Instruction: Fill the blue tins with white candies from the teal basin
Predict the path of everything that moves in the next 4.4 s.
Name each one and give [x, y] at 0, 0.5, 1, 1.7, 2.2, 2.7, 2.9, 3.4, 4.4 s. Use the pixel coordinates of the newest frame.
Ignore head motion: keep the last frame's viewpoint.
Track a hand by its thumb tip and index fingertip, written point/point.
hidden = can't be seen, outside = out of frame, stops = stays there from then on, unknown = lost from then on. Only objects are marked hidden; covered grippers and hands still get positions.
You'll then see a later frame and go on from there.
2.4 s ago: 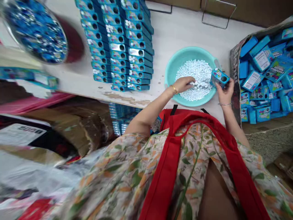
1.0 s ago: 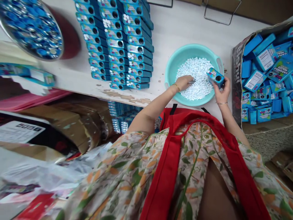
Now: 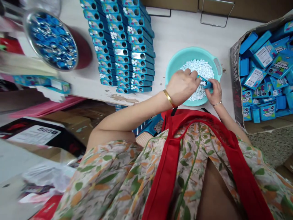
metal scoop: [201, 79] [197, 80] [194, 81] [187, 76] [191, 83] [197, 82] [195, 83] [146, 93] [194, 69]
blue candy tin: [206, 83] [217, 78] [211, 81] [211, 82] [215, 79] [203, 86] [202, 88] [137, 98] [144, 94]
left hand: [192, 80]/[194, 84] [193, 83]/[196, 82] [186, 85]/[189, 81] [182, 78]/[184, 77] [187, 87]/[188, 84] [190, 85]/[191, 86] [186, 90]/[190, 81] [145, 100]/[146, 96] [187, 74]/[190, 72]
right hand: [204, 88]/[206, 81] [214, 86]/[221, 78] [210, 87]/[213, 79] [210, 88]/[214, 80] [212, 86]/[218, 78] [202, 90]/[204, 83] [201, 92]/[204, 85] [195, 93]/[195, 89] [258, 93]/[271, 89]

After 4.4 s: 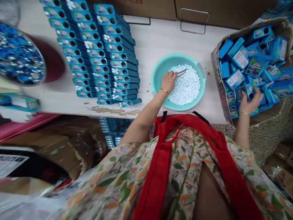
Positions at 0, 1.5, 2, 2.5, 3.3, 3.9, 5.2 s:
metal scoop: [181, 73] [190, 87] [177, 81] [186, 90] [187, 86] [186, 92] [183, 87]
blue candy tin: [250, 92] [194, 89] [205, 85] [207, 84] [193, 88] [208, 82] [200, 86]
left hand: [175, 79]/[178, 76] [181, 89]/[184, 88] [171, 83]/[174, 83] [178, 93]/[181, 89] [175, 86]/[178, 87] [184, 95]/[188, 92] [179, 89]/[183, 88]
right hand: [242, 92]/[252, 87] [191, 92]/[191, 84] [200, 91]/[206, 81] [202, 90]/[208, 81] [190, 92]/[192, 83] [203, 88]/[210, 79] [197, 92]/[202, 84]

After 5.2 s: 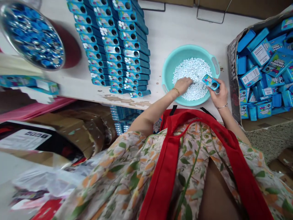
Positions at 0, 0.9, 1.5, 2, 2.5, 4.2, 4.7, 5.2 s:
metal scoop: [192, 82] [201, 87] [198, 86] [195, 85] [197, 84] [191, 73] [197, 89] [193, 83]
blue candy tin: [211, 82] [201, 85] [213, 82] [204, 84] [198, 89] [152, 14] stops
blue candy tin: hidden hidden hidden hidden hidden [222, 105] [227, 83] [213, 87]
left hand: [188, 84]/[191, 83] [194, 89]/[194, 89] [193, 90]/[197, 88] [185, 88]/[188, 85] [188, 90]/[191, 82] [184, 78]/[188, 73] [195, 93]/[197, 88] [187, 87]/[190, 80]
right hand: [207, 89]/[213, 80] [199, 90]/[200, 81] [208, 87]/[215, 79] [201, 88]/[203, 80] [195, 90]/[199, 84] [223, 100]/[216, 99] [228, 92]/[229, 87] [210, 97]/[218, 89]

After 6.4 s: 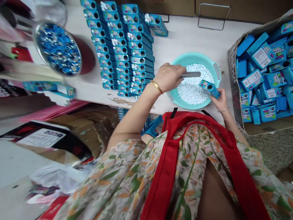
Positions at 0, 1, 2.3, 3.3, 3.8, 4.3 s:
metal scoop: [190, 75] [191, 88] [196, 92] [194, 78] [197, 90] [193, 89]
blue candy tin: [209, 89] [211, 85] hidden [206, 88] [215, 81] [207, 86]
left hand: [183, 78]/[185, 76] [185, 91]/[188, 87] [194, 96]/[198, 93] [185, 80]/[188, 80] [193, 94]/[197, 92] [186, 93]/[189, 89]
right hand: [208, 96]/[215, 91] [209, 93]/[214, 84] unknown

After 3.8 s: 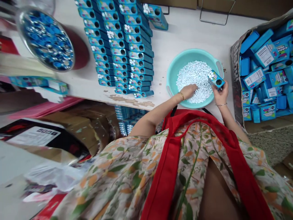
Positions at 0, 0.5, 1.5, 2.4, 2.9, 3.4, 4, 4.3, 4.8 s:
metal scoop: [197, 88] [194, 88] [196, 89] [200, 88] [203, 83] [163, 29] [184, 74] [181, 96] [198, 87]
blue candy tin: [216, 79] [208, 84] [215, 78] [204, 89] [200, 89] [163, 37] [157, 31] stops
blue candy tin: [254, 78] [254, 78] [254, 78] [254, 78] [254, 78] [249, 80] [252, 92] [244, 100] [219, 108]
left hand: [193, 92]/[197, 90] [187, 92]/[190, 87] [192, 91]/[195, 91] [191, 93]/[198, 82] [191, 90]/[198, 80] [163, 39]/[160, 32] [177, 77]/[178, 73] [177, 99]/[177, 97] [198, 89]/[199, 86]
right hand: [211, 87]/[217, 81] [207, 89]/[210, 81] [210, 86]/[216, 80] [202, 91]/[203, 84] [199, 94]/[202, 85] [237, 85]/[262, 74] [256, 88]/[261, 89] [245, 97]/[235, 97] [219, 109]/[223, 103]

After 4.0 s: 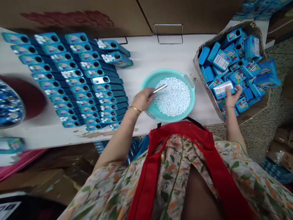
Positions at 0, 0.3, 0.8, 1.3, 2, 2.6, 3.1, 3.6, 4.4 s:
metal scoop: [159, 90] [163, 111] [178, 97] [174, 92] [172, 100] [170, 98] [177, 95] [151, 105] [146, 82]
blue candy tin: [223, 90] [218, 101] [198, 115] [191, 109] [188, 101] [183, 100] [180, 109] [194, 90] [196, 98]
teal basin of white candies: [168, 96] [168, 96] [168, 96] [168, 96] [168, 96] [168, 96] [168, 96] [171, 95] [174, 86]
left hand: [152, 95]/[153, 90] [160, 115]/[160, 113] [178, 99]/[178, 95] [171, 96]/[174, 92] [166, 106]/[168, 100] [172, 102]/[166, 103] [180, 108]/[176, 104] [154, 105]/[151, 112] [151, 87]/[144, 83]
right hand: [226, 86]/[230, 85] [218, 97]/[211, 99] [199, 115]/[202, 108] [191, 113]/[194, 104] [189, 104]/[189, 97] [183, 104]/[183, 96] [175, 118]/[174, 97] [192, 84]/[195, 80] [195, 95]/[197, 91]

